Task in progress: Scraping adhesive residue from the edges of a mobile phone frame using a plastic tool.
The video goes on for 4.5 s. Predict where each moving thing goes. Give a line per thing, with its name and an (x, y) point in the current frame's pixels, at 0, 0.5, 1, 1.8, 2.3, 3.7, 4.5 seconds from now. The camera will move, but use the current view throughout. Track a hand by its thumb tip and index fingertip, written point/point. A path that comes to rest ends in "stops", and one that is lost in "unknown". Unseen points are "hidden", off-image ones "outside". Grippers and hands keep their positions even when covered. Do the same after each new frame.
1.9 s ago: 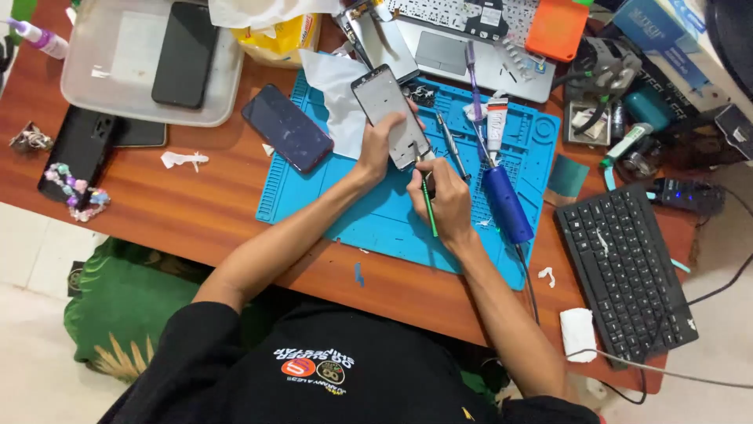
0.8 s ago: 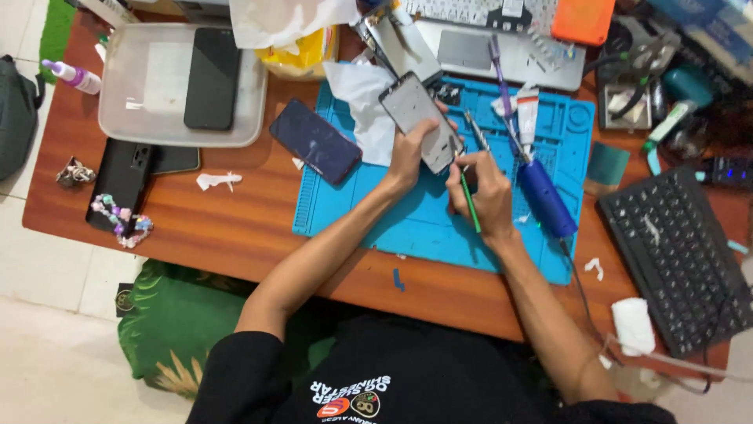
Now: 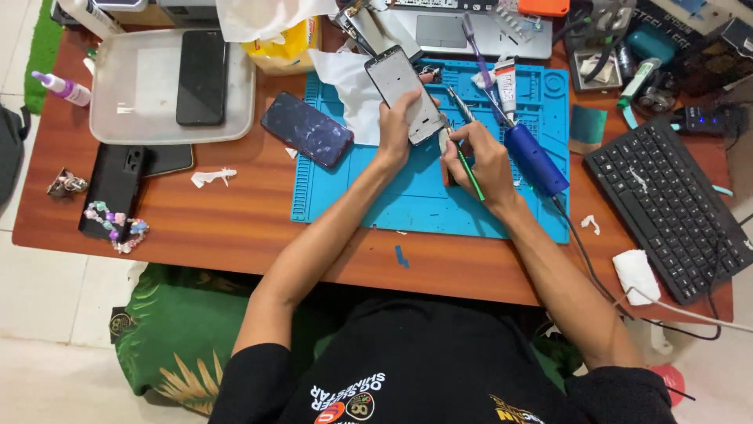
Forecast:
left hand: (425, 83)/(422, 87) (430, 83)/(426, 86) (423, 92)/(436, 82) stops
right hand: (450, 141)/(451, 138) (449, 139)/(451, 139) (444, 141)/(452, 142) (449, 144)/(457, 148) (446, 144)/(455, 154) (443, 142)/(452, 144) (444, 144)/(452, 147)

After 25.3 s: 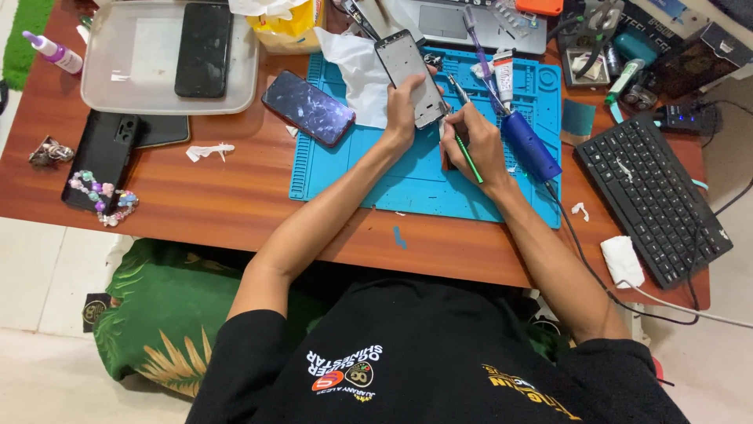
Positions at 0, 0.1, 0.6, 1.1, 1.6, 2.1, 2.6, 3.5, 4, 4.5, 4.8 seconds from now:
gray phone frame with black rim: (409, 79) (413, 79) (417, 80) (415, 79) (418, 81) (421, 81) stops
left hand: (422, 74)/(435, 72) (426, 74)/(438, 73) (432, 76)/(443, 76) (430, 75)/(441, 74) (432, 76)/(441, 76) (434, 76)/(444, 76) stops

